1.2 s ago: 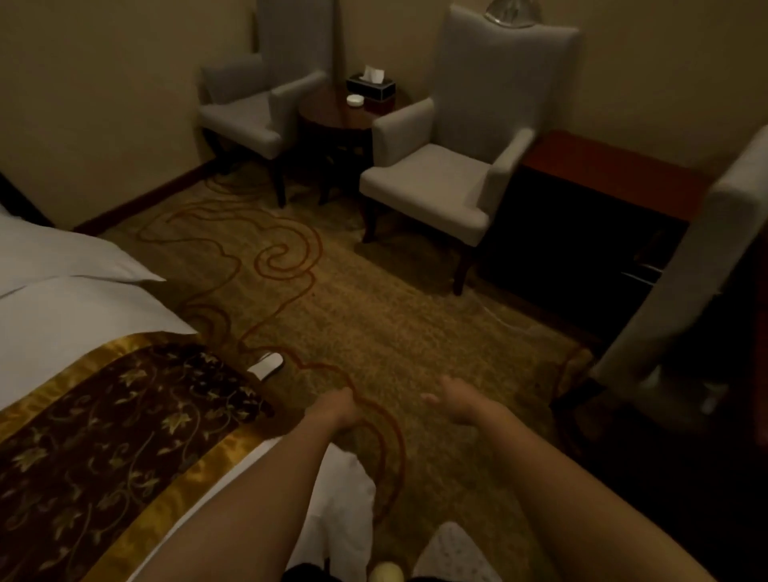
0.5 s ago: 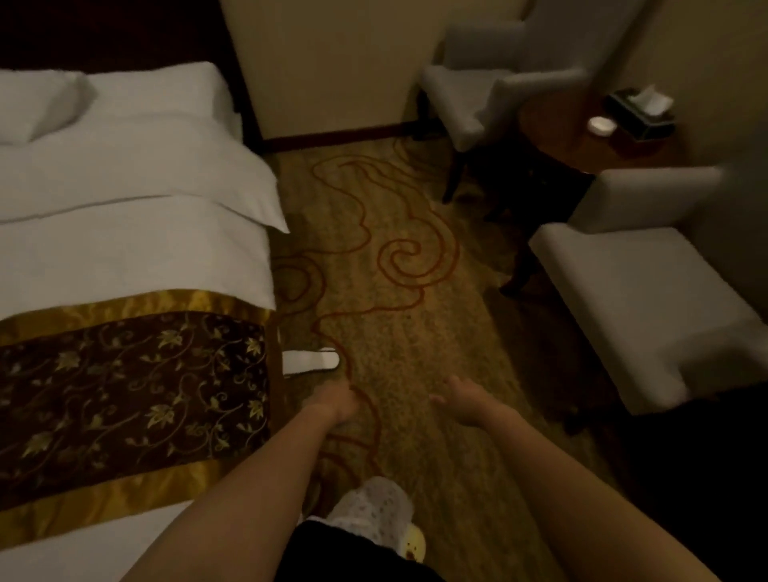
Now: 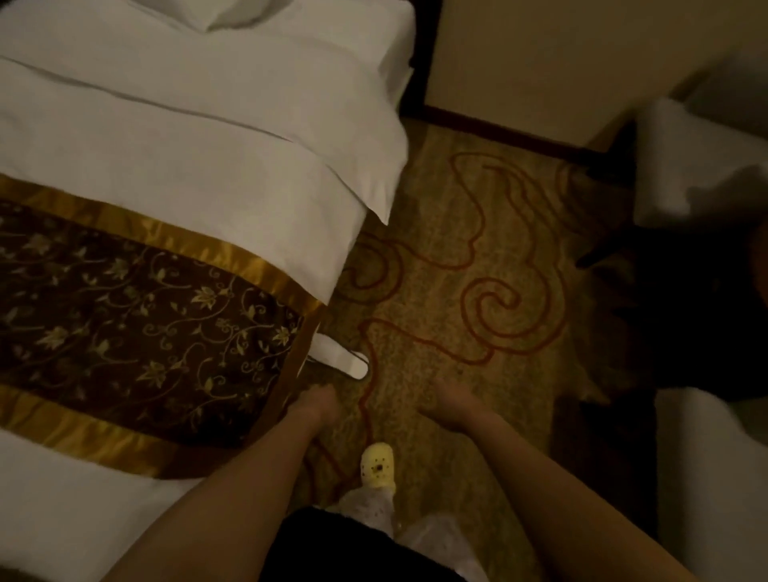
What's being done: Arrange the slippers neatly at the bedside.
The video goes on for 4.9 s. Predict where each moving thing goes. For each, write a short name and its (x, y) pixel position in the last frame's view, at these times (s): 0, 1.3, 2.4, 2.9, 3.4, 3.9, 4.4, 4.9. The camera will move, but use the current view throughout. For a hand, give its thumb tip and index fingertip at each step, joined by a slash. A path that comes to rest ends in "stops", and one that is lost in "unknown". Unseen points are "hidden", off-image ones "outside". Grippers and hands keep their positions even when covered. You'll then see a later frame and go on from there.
white slipper with dark trim: (336, 355) (336, 355) (345, 341) (351, 336) stops
white slipper with dark trim: hidden hidden (349, 356) (355, 360) (355, 363) (353, 363) (345, 363) (347, 374)
left hand: (344, 403)/(331, 394) (351, 371)/(346, 376) (331, 373)/(326, 372) (324, 370)/(329, 370) (327, 380)/(328, 375) (314, 372)/(296, 372) (306, 381)/(285, 391) (342, 404)/(338, 410)
right hand: (415, 403)/(432, 380) (356, 352)/(359, 348) (342, 339)/(339, 333) (351, 336)/(349, 318) (338, 365)/(334, 361) (355, 374)/(354, 362) (342, 353)/(338, 347) (311, 361)/(302, 366)

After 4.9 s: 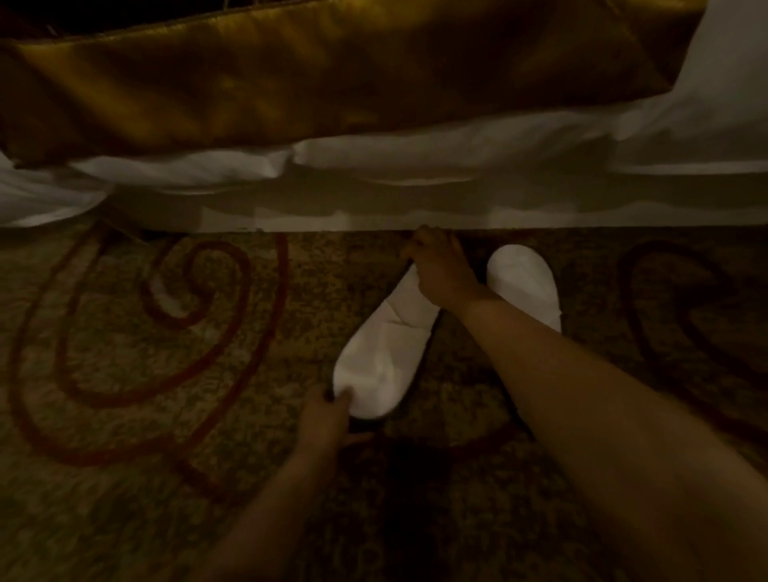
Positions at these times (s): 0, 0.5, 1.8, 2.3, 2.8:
white slipper with dark trim: (528, 300) (528, 300) (595, 344) (565, 323) (563, 351)
white slipper with dark trim: (389, 338) (407, 342) (505, 359) stops
left hand: (350, 385)/(341, 379) (401, 399)/(362, 396) (495, 275)/(490, 263) (485, 334)/(465, 324) (453, 370)/(421, 316)
right hand: (425, 268)/(405, 256) (431, 293)/(435, 263) (593, 330)/(586, 311) (553, 300)/(566, 295) (546, 324)/(580, 304)

